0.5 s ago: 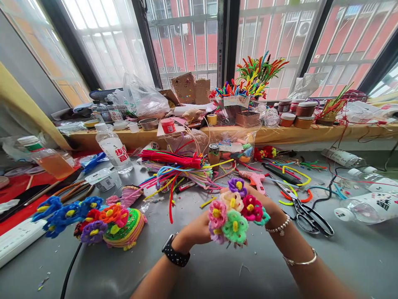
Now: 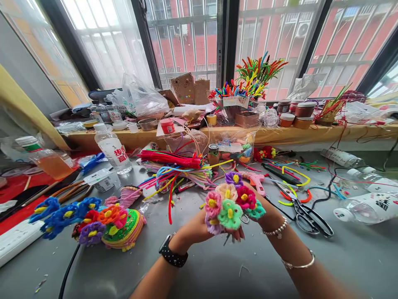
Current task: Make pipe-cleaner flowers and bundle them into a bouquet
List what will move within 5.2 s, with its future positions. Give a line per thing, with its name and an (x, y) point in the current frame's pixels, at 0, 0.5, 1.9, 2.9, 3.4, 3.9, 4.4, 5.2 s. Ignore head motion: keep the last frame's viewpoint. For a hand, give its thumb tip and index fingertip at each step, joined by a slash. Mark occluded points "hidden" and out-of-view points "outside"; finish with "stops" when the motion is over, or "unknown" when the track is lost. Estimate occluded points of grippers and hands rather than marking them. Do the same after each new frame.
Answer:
multicolored pipe-cleaner flower bouquet: (230, 208) (234, 202) (204, 170) (214, 185) (236, 208) stops
dark purple pipe-cleaner flower: (234, 179) (238, 171) (251, 161) (252, 170) (257, 170) (252, 164) (254, 171) (263, 178)
left hand: (238, 234)/(242, 246) (238, 229)/(241, 239) (215, 193)/(220, 197) (222, 202)/(226, 202) (233, 221)/(234, 226) (235, 221)/(236, 226) (233, 220)/(232, 225) (234, 222)/(237, 226)
right hand: (231, 194)/(236, 194) (230, 192)/(231, 192) (239, 172)/(238, 174) (241, 176)/(234, 183) (237, 180)/(233, 176) (241, 181)/(240, 182) (244, 186)/(238, 185) (250, 190)/(243, 190)

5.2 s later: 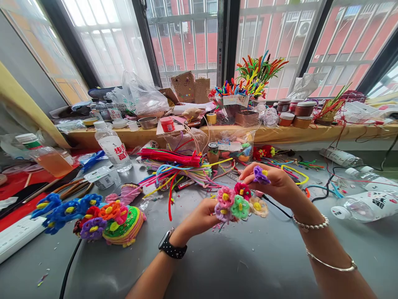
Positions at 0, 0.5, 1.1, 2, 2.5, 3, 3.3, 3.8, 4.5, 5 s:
multicolored pipe-cleaner flower bouquet: (236, 203) (233, 196) (231, 189) (230, 191) (229, 194) (228, 195) (233, 201) (239, 199) (240, 199) (225, 190)
dark purple pipe-cleaner flower: (261, 175) (263, 170) (253, 165) (247, 168) (249, 173) (244, 174) (240, 173) (240, 176) (232, 180) (211, 179)
left hand: (233, 218)/(236, 222) (233, 218)/(238, 221) (234, 216)/(238, 223) (234, 215)/(239, 222) (234, 214)/(237, 220) (234, 213)/(237, 218) (235, 215)/(239, 219) (235, 215)/(240, 221) (236, 216)/(239, 222) (226, 206)/(231, 208)
right hand: (248, 187)/(242, 188) (248, 181)/(244, 183) (241, 180)/(239, 178) (235, 189)/(235, 169) (235, 192)/(232, 174) (248, 184)/(240, 163) (247, 179)/(242, 173) (248, 181)/(242, 178) (242, 186)/(235, 183) (249, 172)/(242, 169)

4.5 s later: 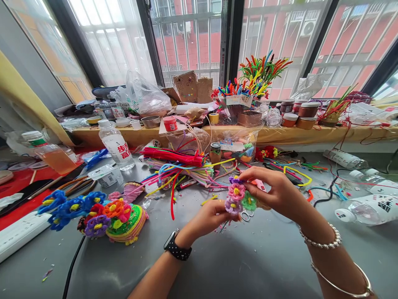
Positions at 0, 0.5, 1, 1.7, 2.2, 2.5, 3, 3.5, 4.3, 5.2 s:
multicolored pipe-cleaner flower bouquet: (243, 199) (227, 190) (225, 194) (216, 180) (220, 180) (221, 180) (241, 165) (240, 165) (236, 168) (224, 182)
dark purple pipe-cleaner flower: (235, 180) (214, 179) (209, 181) (201, 169) (206, 169) (207, 166) (210, 162) (213, 159) (217, 190) (208, 186)
left hand: (238, 216)/(241, 222) (229, 206)/(234, 208) (229, 206)/(230, 202) (226, 199)/(232, 204) (228, 203)/(235, 211) (226, 199)/(233, 207) (211, 185)/(223, 186) (209, 183)/(218, 180) (218, 194)/(218, 192) (216, 193)/(219, 193)
right hand: (246, 186)/(239, 183) (253, 173)/(246, 169) (230, 192)/(228, 192) (226, 191)/(225, 198) (221, 196)/(229, 210) (222, 195)/(225, 201) (232, 181)/(234, 184) (232, 179)/(233, 182) (228, 183)/(231, 185) (222, 194)/(227, 196)

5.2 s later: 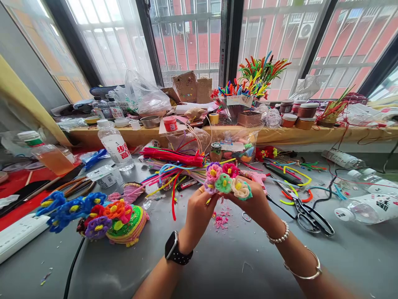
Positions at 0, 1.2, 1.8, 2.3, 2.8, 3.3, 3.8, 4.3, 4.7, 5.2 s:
multicolored pipe-cleaner flower bouquet: (226, 182) (228, 173) (230, 184) (225, 178) (227, 192) (220, 182) (217, 173) stops
dark purple pipe-cleaner flower: (210, 186) hidden (213, 178) (209, 175) (206, 185) (200, 183) (201, 175) stops
left hand: (218, 193)/(221, 193) (229, 202)/(231, 195) (230, 201)/(234, 202) (222, 194)/(225, 196) (216, 196)/(214, 208) (220, 195)/(222, 198) (227, 195)/(231, 199) stops
right hand: (224, 194)/(229, 196) (226, 187)/(229, 186) (229, 197)/(231, 193) (234, 189)/(232, 179) (241, 189)/(235, 177) (233, 186)/(231, 184) (230, 185)/(231, 184) (233, 179)/(235, 181) (231, 182)/(232, 185) (231, 181)/(231, 184)

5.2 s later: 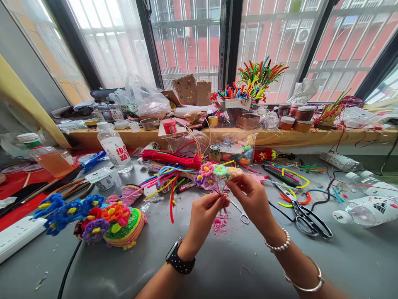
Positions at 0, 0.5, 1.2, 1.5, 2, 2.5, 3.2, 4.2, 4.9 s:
multicolored pipe-cleaner flower bouquet: (216, 176) (215, 177) (214, 177) (214, 177) (219, 175) (221, 181) (216, 181) (222, 185) (221, 185)
dark purple pipe-cleaner flower: (199, 178) (200, 180) hidden hidden hidden (202, 184) (196, 183) (203, 188) (203, 190)
left hand: (226, 198)/(229, 203) (226, 199)/(227, 205) (225, 198)/(227, 205) (224, 198)/(228, 202) (226, 199)/(230, 197) (227, 201)/(230, 197) (222, 196)/(223, 195) (214, 197)/(215, 208) (214, 197)/(214, 208)
right hand: (229, 183)/(229, 187) (227, 184)/(229, 189) (224, 187)/(225, 189) (225, 187)/(225, 189) (230, 182)/(231, 186) (229, 184)/(230, 186) (226, 188)/(226, 182) (224, 195)/(221, 191) (219, 196)/(219, 201)

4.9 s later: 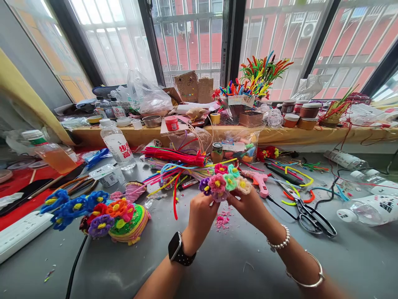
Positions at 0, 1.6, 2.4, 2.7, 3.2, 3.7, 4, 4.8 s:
multicolored pipe-cleaner flower bouquet: (224, 183) (232, 195) (223, 186) (224, 194) (225, 186) (227, 183) (229, 185) (229, 172)
dark purple pipe-cleaner flower: (206, 187) (215, 196) (209, 200) (203, 207) (207, 188) (209, 185) (214, 188) (218, 169)
left hand: (217, 194)/(217, 205) (236, 221)/(236, 221) (218, 198)/(217, 199) (221, 197)/(222, 202) (223, 197)/(221, 198) (226, 198)/(225, 202) (231, 203)/(232, 200) (232, 205)/(237, 208)
right hand: (223, 193)/(222, 198) (229, 208)/(234, 213) (223, 193)/(223, 197) (225, 195)/(231, 210) (224, 193)/(225, 199) (223, 196)/(222, 191) (227, 195)/(227, 198) (230, 184)/(230, 191)

